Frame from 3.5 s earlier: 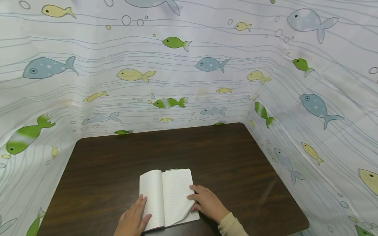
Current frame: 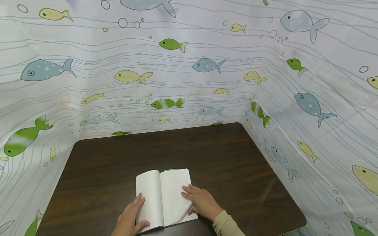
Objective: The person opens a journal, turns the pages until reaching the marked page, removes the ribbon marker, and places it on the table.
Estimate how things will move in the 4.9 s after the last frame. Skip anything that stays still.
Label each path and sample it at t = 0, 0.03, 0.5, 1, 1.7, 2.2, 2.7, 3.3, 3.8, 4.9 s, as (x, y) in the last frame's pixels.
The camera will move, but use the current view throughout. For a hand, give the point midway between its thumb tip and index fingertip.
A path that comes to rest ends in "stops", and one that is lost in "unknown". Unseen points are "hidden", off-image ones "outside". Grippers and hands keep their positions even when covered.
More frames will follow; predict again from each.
left hand: (144, 214) (144, 214) (144, 214) (143, 214) (131, 202) (139, 207) (141, 214) stops
right hand: (182, 206) (181, 206) (181, 193) (160, 216) (153, 225) (155, 222) (177, 209) (183, 209) (183, 208) (174, 200)

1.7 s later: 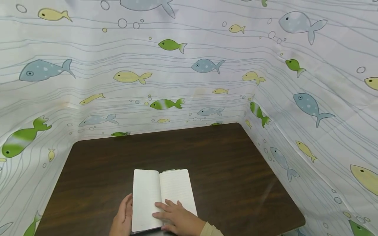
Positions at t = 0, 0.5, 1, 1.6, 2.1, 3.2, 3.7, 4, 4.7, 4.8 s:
left hand: (130, 203) (138, 207) (141, 215) (142, 215) (144, 214) (143, 215) (144, 220) (134, 206) (139, 213) (140, 214)
right hand: (153, 225) (155, 223) (176, 210) (183, 210) (183, 208) (173, 201) (158, 228) (156, 227) (167, 218) (172, 217)

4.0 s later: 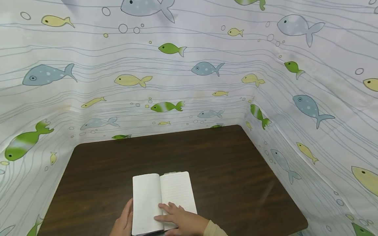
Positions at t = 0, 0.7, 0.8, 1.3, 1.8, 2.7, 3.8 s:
left hand: (135, 209) (140, 216) (140, 216) (140, 219) (141, 218) (141, 223) (141, 222)
right hand: (156, 230) (168, 221) (172, 220) (180, 217) (182, 216) (181, 216) (179, 211)

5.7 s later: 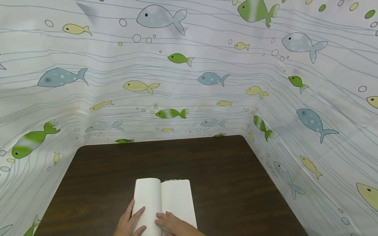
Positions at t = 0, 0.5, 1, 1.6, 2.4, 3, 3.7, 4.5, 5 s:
left hand: (142, 222) (142, 223) (143, 223) (143, 224) (141, 223) (132, 215) (139, 221) (142, 224) (141, 224)
right hand: outside (183, 223) (184, 221) (183, 221) (178, 205) outside (182, 222) (184, 220) (184, 219)

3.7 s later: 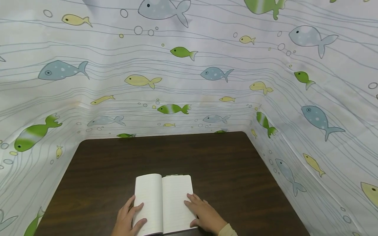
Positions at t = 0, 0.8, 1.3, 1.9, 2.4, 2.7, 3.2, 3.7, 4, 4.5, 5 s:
left hand: (141, 215) (143, 219) (143, 218) (142, 219) (143, 219) (143, 219) (143, 219) (142, 219) (140, 216) (134, 208) (138, 213)
right hand: (183, 217) (185, 215) (185, 214) (185, 213) (184, 213) (183, 203) (173, 212) unknown

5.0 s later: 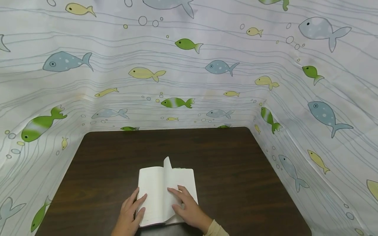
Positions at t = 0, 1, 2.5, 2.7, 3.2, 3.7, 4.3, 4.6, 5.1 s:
left hand: (142, 204) (145, 210) (140, 207) (132, 198) (145, 210) (146, 210) (146, 210) (145, 210) (143, 209)
right hand: (167, 199) (183, 202) (153, 220) (152, 220) (161, 214) (183, 208) (181, 205) (180, 194) (156, 218)

